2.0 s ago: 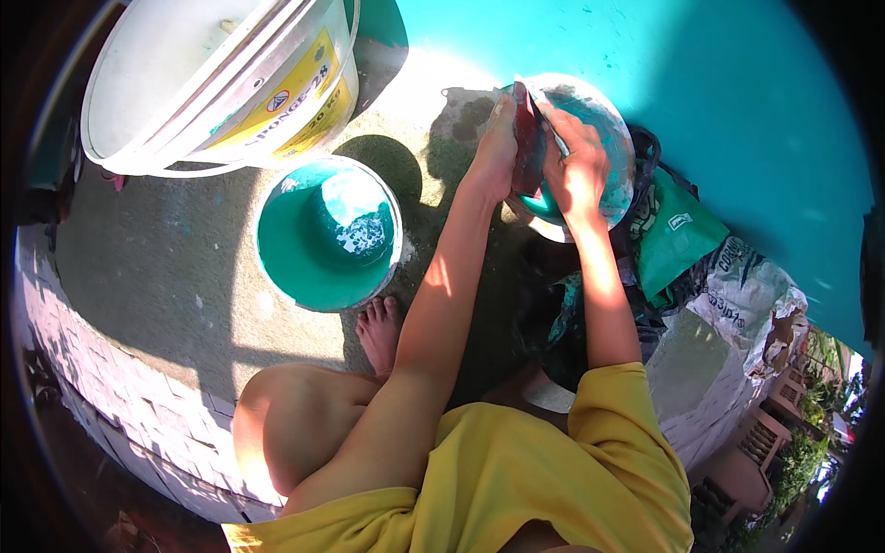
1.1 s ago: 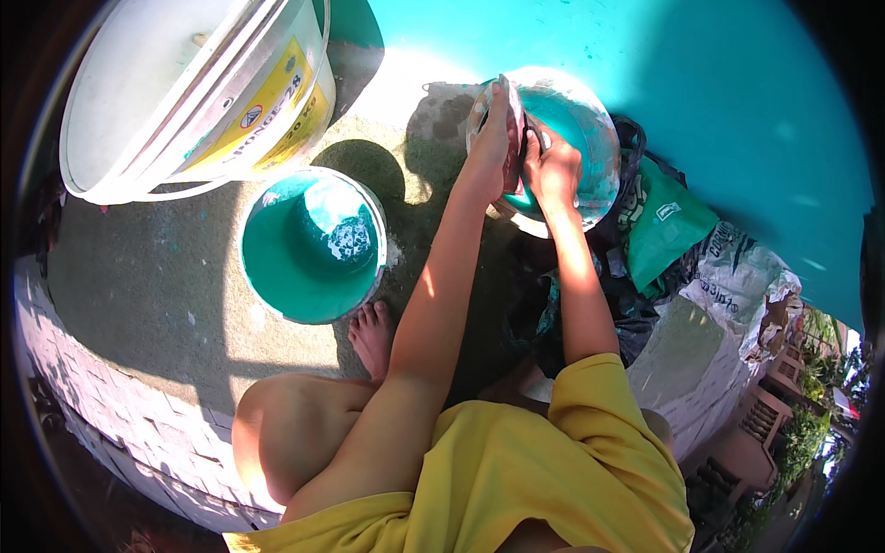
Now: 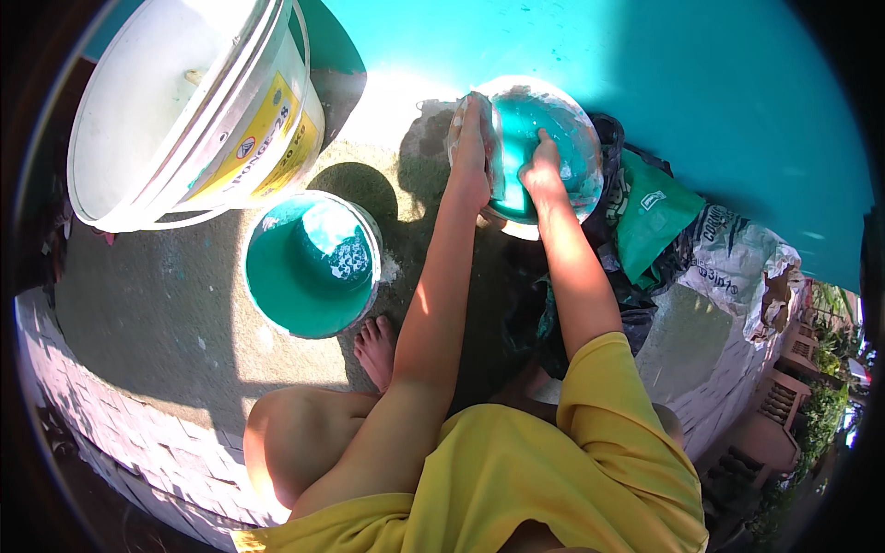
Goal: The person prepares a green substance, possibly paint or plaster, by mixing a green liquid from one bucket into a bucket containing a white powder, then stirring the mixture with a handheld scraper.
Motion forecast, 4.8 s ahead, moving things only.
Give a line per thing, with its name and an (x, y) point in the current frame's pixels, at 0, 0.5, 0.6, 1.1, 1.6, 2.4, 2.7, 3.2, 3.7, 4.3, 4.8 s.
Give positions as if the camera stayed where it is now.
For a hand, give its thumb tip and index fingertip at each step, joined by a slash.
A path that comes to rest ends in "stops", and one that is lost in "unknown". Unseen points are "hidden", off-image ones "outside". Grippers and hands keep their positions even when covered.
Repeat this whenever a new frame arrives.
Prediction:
wide reddish-brown scraper blade: (485, 138) (492, 149) (488, 147) (483, 148) (478, 150) (472, 142) (470, 139) (473, 138) (469, 122) (482, 139) (495, 155)
small paint-stained putty knife: hidden hidden hidden (555, 154) (555, 154) (555, 154) (555, 154) (555, 154) hidden hidden (540, 172)
left hand: (466, 98)/(486, 112) (477, 98)/(506, 110) (471, 99)/(492, 104) (473, 98)/(489, 103) (475, 100)/(498, 95) (463, 92)/(497, 97) (457, 89)/(485, 96) (459, 98)/(484, 102) (458, 95)/(489, 106) (452, 89)/(502, 105) (468, 85)/(499, 100)
right hand: (543, 128)/(528, 124) (524, 133)/(497, 109) (509, 114)/(488, 104) (494, 119)/(483, 105) (497, 135)/(490, 103) (463, 169)/(482, 117) (484, 121)/(478, 104) (493, 130)/(479, 110) (479, 168)/(477, 127) (475, 156)/(471, 118) (531, 156)/(535, 141)

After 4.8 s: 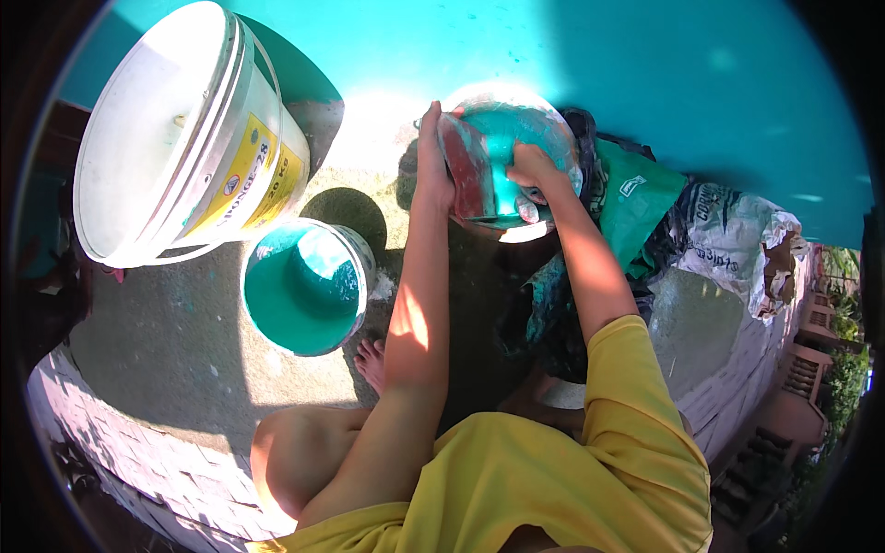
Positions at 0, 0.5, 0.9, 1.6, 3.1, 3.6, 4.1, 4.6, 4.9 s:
small paint-stained putty knife: (523, 177) (490, 146) (476, 156) (483, 172) (477, 151) (480, 152) (502, 152) (491, 145) (485, 139)
left hand: (431, 102)/(466, 112) (421, 108)/(458, 114) (430, 109)/(464, 114) (429, 115)/(458, 116) stops
right hand: (511, 162)/(514, 146) (501, 169)/(500, 137) (473, 158)/(464, 132) (485, 179)/(471, 160) (473, 156)/(464, 135) (477, 159)/(464, 136) (499, 140)/(511, 123) (471, 142)/(484, 125) (463, 141)/(478, 122)

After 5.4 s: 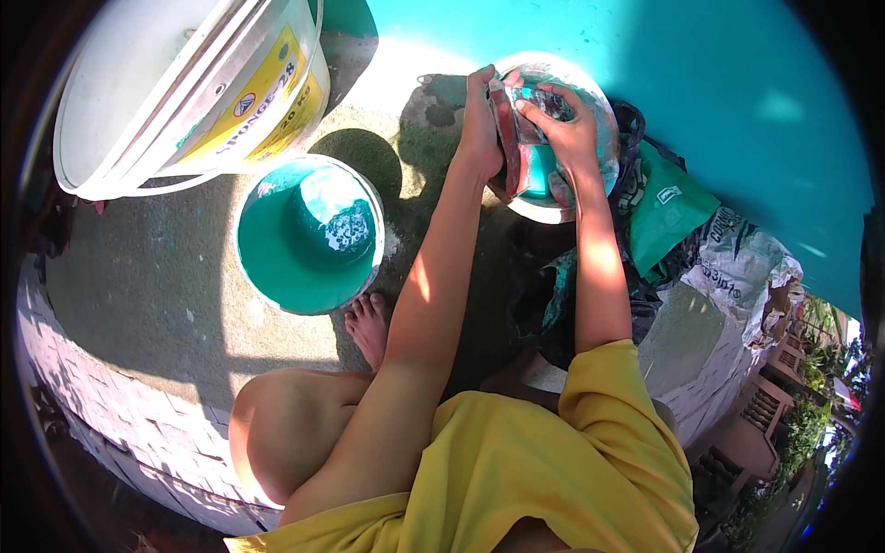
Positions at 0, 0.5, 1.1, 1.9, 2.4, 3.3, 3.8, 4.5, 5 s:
small paint-stained putty knife: (539, 108) (538, 106) (536, 104) (532, 98) (541, 114) (542, 112) (543, 128) stops
right hand: (520, 107)/(538, 93) (519, 104)/(539, 89) (517, 102)/(534, 84) (515, 100)/(528, 80) (528, 111)/(546, 99) (523, 109)/(542, 95) (522, 123)/(541, 110) (520, 124)/(537, 117) (519, 122)/(536, 116)

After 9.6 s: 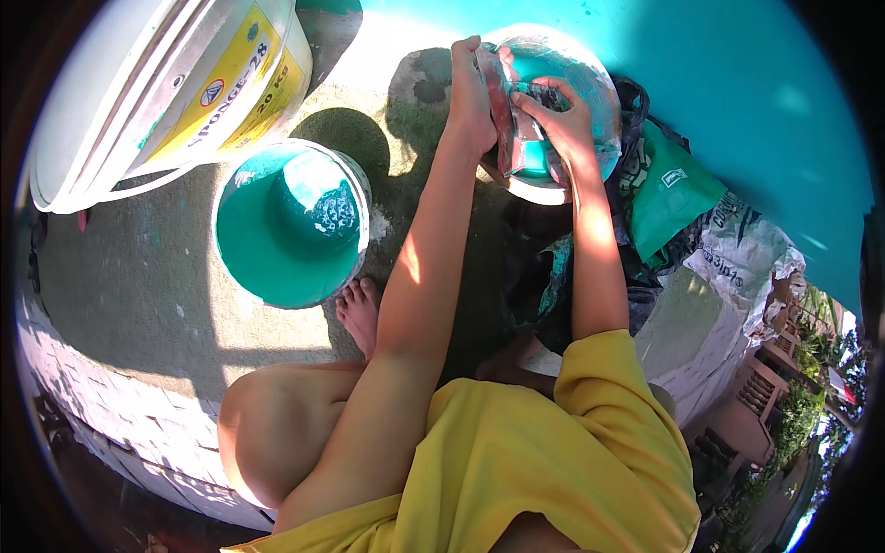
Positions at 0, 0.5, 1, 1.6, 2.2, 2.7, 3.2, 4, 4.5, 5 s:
right hand: (514, 98)/(531, 89) (512, 95)/(529, 87) (512, 92)/(528, 84) (514, 97)/(533, 90) (514, 86)/(531, 81) (539, 101)/(555, 80) (525, 121)/(524, 104) (520, 106)/(513, 77) (526, 98)/(516, 71) (530, 97)/(519, 74)

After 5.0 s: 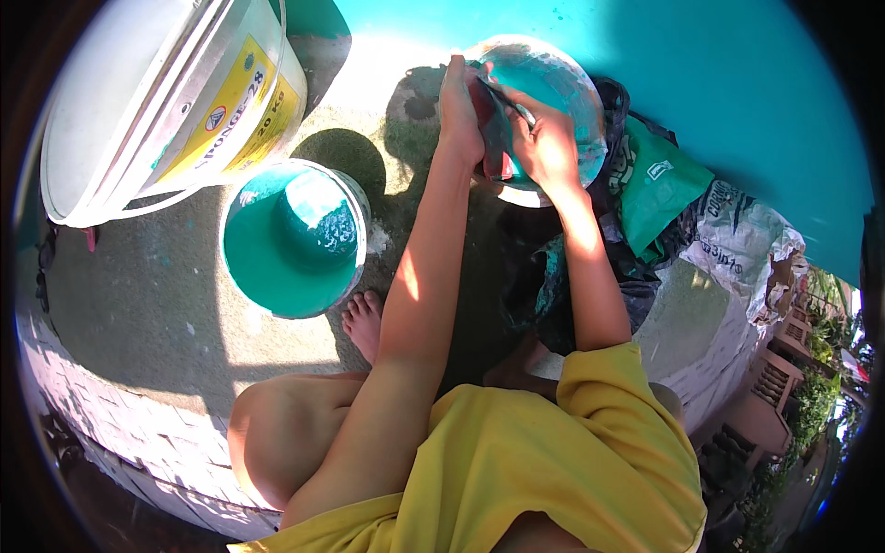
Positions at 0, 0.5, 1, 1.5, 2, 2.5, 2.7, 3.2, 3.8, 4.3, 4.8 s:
small paint-stained putty knife: (510, 113) (520, 101) (515, 114) (510, 134) (514, 116) (512, 134) (514, 129) (513, 121) (512, 119) (519, 110) (502, 112)
right hand: (513, 107)/(501, 86) (517, 100)/(513, 82) (511, 121)/(506, 102) (507, 134)/(505, 119) (512, 122)/(508, 105) (514, 130)/(509, 108) (514, 134)/(510, 109) (513, 130)/(505, 103) (514, 128)/(507, 102) (513, 113)/(505, 87) (497, 103)/(484, 77)

